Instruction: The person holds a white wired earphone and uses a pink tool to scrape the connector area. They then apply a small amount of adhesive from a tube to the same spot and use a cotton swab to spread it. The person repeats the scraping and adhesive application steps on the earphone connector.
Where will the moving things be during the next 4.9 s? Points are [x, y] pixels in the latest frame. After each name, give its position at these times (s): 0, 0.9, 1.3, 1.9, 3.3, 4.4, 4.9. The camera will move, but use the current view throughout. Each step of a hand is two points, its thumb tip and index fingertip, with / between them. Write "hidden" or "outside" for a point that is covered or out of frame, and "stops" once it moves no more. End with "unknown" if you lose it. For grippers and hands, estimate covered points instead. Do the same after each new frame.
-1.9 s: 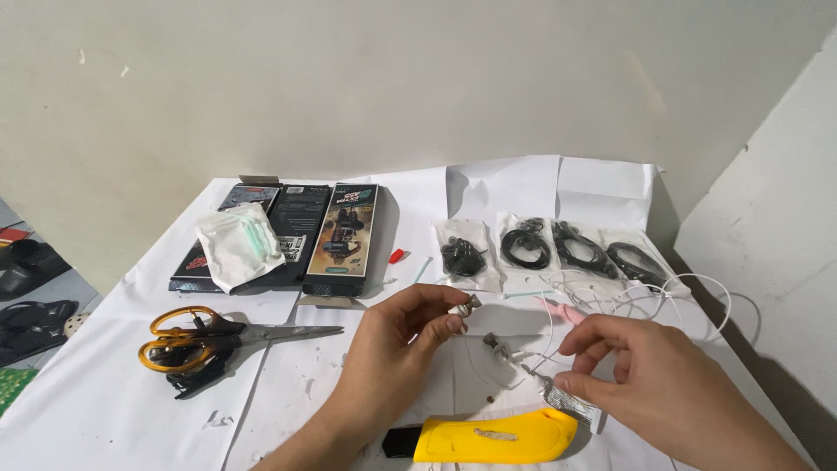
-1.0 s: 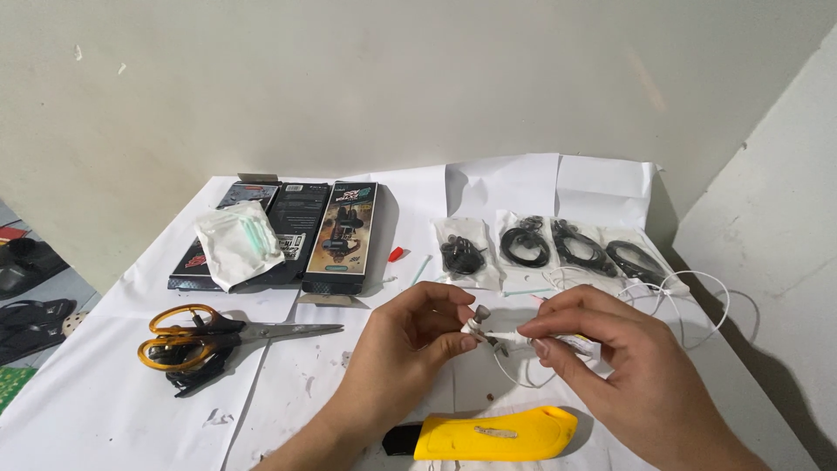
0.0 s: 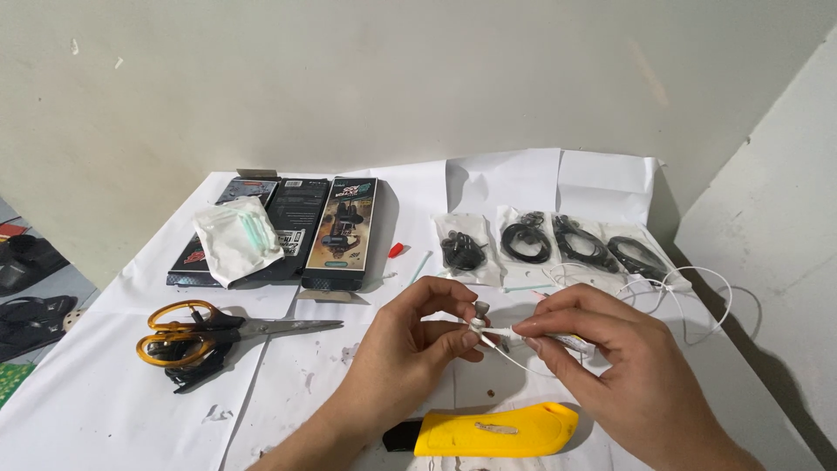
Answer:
white wired earphones: [476, 322] [476, 321] [475, 322] [474, 321] [484, 345] stops
left hand: [477, 330]/[472, 305] [468, 324]/[469, 304] [467, 324]/[468, 308] [477, 334]/[471, 305] [496, 367]/[485, 331] [488, 367]/[493, 339] [491, 362]/[494, 330]
right hand: [532, 346]/[514, 330] [534, 343]/[517, 329] [534, 344]/[517, 332] [545, 335]/[527, 324] [554, 336]/[546, 316] [538, 348]/[531, 339] [539, 346]/[531, 339]

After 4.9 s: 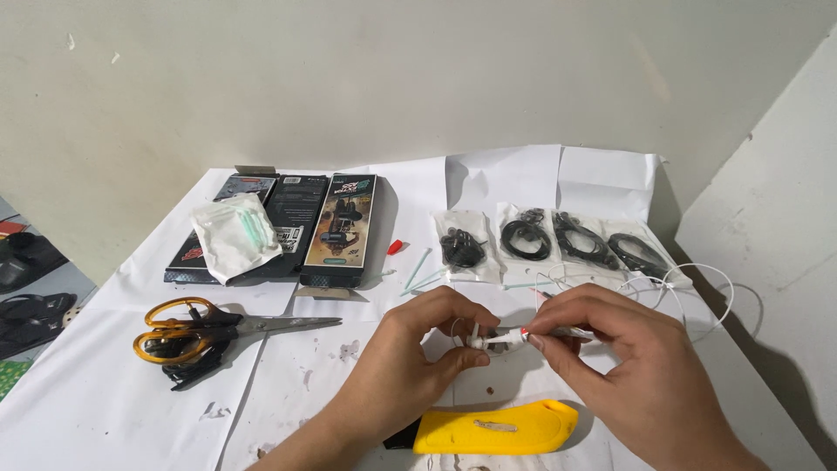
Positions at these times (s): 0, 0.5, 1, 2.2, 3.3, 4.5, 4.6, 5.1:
white wired earphones: [476, 341] [474, 337] [477, 338] [465, 318] [461, 311] [458, 299] [458, 298] [454, 293]
small adhesive tube: [562, 334] [586, 323] [571, 335] [605, 311] [610, 375] stops
mint green cotton swab: [528, 284] [528, 284] [528, 284] [528, 284] [528, 284] hidden hidden [561, 300]
left hand: [490, 359]/[493, 328] [485, 354]/[483, 322] [487, 355]/[497, 319] [475, 328]/[467, 296] [466, 310]/[448, 314] [463, 310]/[455, 298] [463, 308]/[455, 298] [457, 305]/[451, 292]
right hand: [538, 343]/[530, 336] [557, 324]/[556, 304] [542, 343]/[528, 329] [580, 309]/[579, 308] [582, 289]/[566, 276] [548, 322]/[520, 292] [550, 320]/[521, 292] [555, 310]/[551, 277]

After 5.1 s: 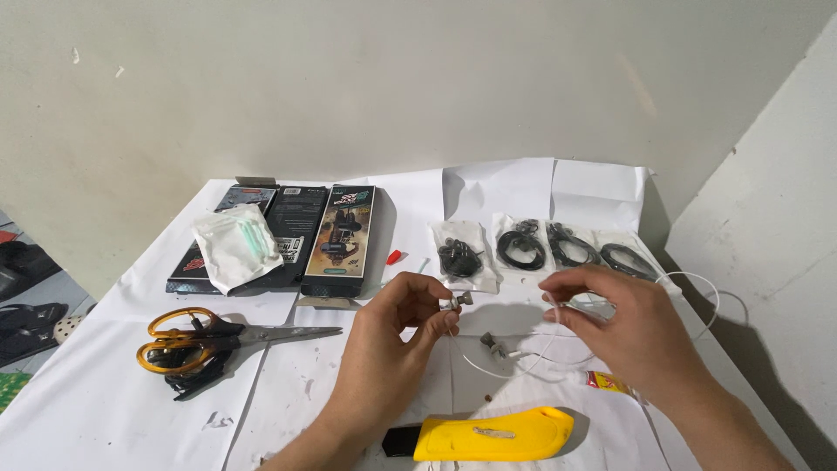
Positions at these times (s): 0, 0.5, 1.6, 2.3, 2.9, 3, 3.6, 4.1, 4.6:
white wired earphones: [452, 302] [450, 300] [456, 306] [468, 320] [477, 336] [474, 333] [476, 337] [473, 336] [465, 336]
mint green cotton swab: [556, 309] [565, 301] [568, 303] [575, 306] [531, 321] [529, 321] [530, 320] [527, 318] [515, 327]
left hand: [455, 314]/[449, 301] [453, 312]/[447, 299] [459, 316]/[459, 301] [473, 330]/[469, 318] [480, 346]/[480, 333] [479, 343]/[488, 325] [487, 348]/[492, 330] [485, 346]/[490, 331] [479, 340]/[481, 335]
right hand: [550, 318]/[546, 286] [572, 302]/[558, 289] [575, 306]/[566, 293] [584, 307]/[587, 292] [536, 325]/[539, 313] [531, 329]/[543, 318] [531, 326]/[545, 313] [530, 326]/[529, 312] [512, 337]/[523, 325]

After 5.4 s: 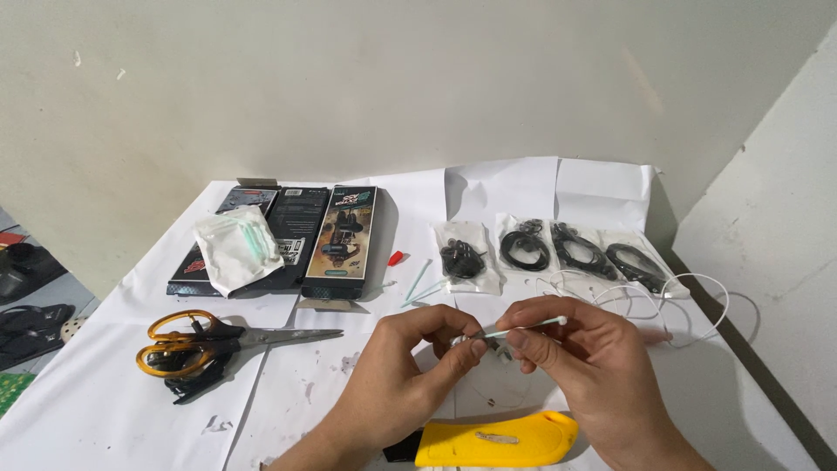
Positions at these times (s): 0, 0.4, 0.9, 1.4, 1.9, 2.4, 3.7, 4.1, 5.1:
mint green cotton swab: [519, 328] [519, 333] [508, 335] [526, 329] [556, 304] [537, 321] [529, 334] stops
left hand: [481, 345]/[481, 345] [481, 343]/[481, 344] [484, 347]/[485, 343] [485, 346]/[485, 343] [494, 354]/[491, 330] [498, 365]/[488, 331] [495, 361]/[489, 333] [497, 360]/[489, 335] [494, 354]/[490, 342]
right hand: [512, 339]/[513, 323] [504, 343]/[507, 335] [509, 349]/[507, 333] [518, 342]/[520, 320] [555, 310]/[543, 302] [533, 324]/[524, 316] [528, 341]/[515, 331] stops

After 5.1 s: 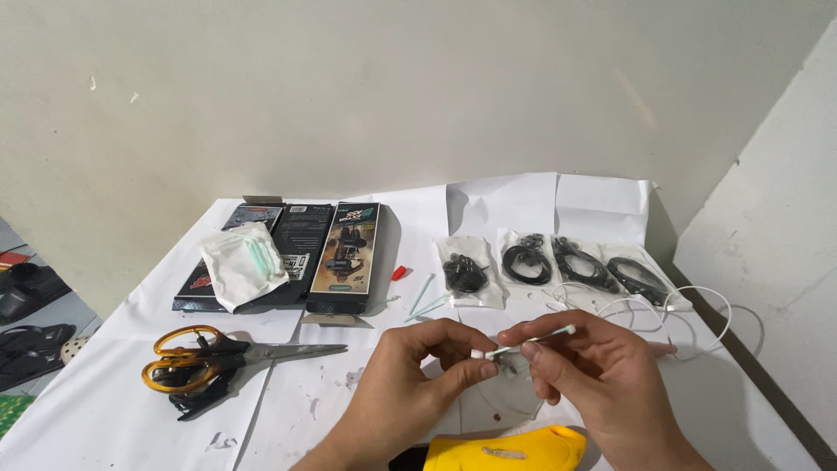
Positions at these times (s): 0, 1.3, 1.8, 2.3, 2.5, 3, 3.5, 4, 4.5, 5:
white wired earphones: [481, 356] [477, 353] [477, 350] [479, 345] [479, 342] [481, 344] [483, 349] [477, 333] [474, 332] [475, 347]
mint green cotton swab: [530, 341] [526, 346] [522, 341] [528, 342] [528, 341] [540, 334] [537, 334] [543, 327] [555, 322] [535, 339]
left hand: [498, 366]/[494, 354] [492, 358]/[492, 351] [492, 358]/[489, 344] [491, 362]/[486, 334] [484, 359]/[477, 331] [482, 352]/[485, 335] [488, 360]/[489, 342] [477, 343]/[478, 327] [470, 334]/[472, 324] [492, 355]/[493, 343]
right hand: [530, 351]/[520, 339] [524, 353]/[539, 342] [525, 349]/[520, 332] [525, 352]/[523, 337] [526, 348]/[526, 334] [534, 342]/[535, 330] [537, 339]/[538, 325] [536, 333]/[536, 322] [554, 322]/[558, 315] [532, 342]/[537, 333]

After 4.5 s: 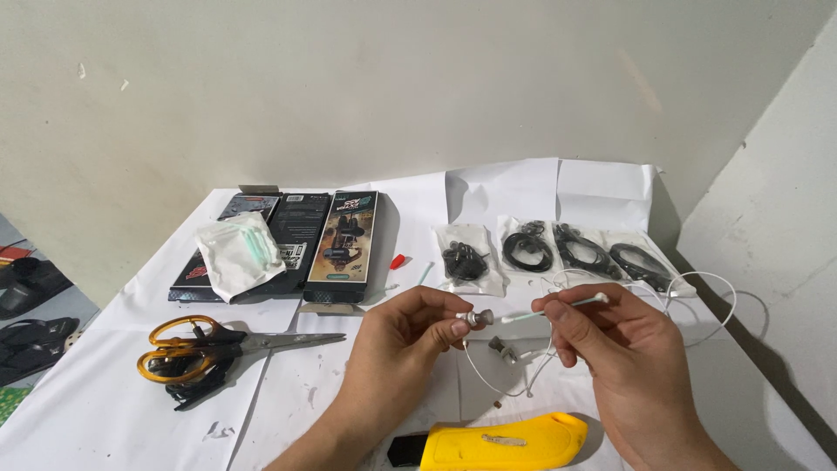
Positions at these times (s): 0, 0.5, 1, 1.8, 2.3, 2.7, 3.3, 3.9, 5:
white wired earphones: [472, 319] [473, 334] [467, 331] [459, 338] stops
mint green cotton swab: [555, 309] [535, 326] [529, 337] [522, 342] [521, 345] [518, 349] [521, 354] [523, 346] [517, 345]
left hand: [468, 321]/[470, 311] [490, 342]/[492, 330] [483, 335]/[484, 330] [483, 341]/[478, 336] [484, 343]/[483, 338] [486, 348]/[486, 343] [487, 351]/[487, 346] [490, 350]/[488, 340] [488, 346]/[486, 338]
right hand: [554, 309]/[558, 301] [532, 329]/[536, 320] [521, 332]/[536, 346] [511, 346]/[518, 352] [517, 356]/[521, 349] [520, 346]/[515, 366] [520, 356]/[524, 369] [528, 341]/[526, 381] [525, 343]/[520, 376]

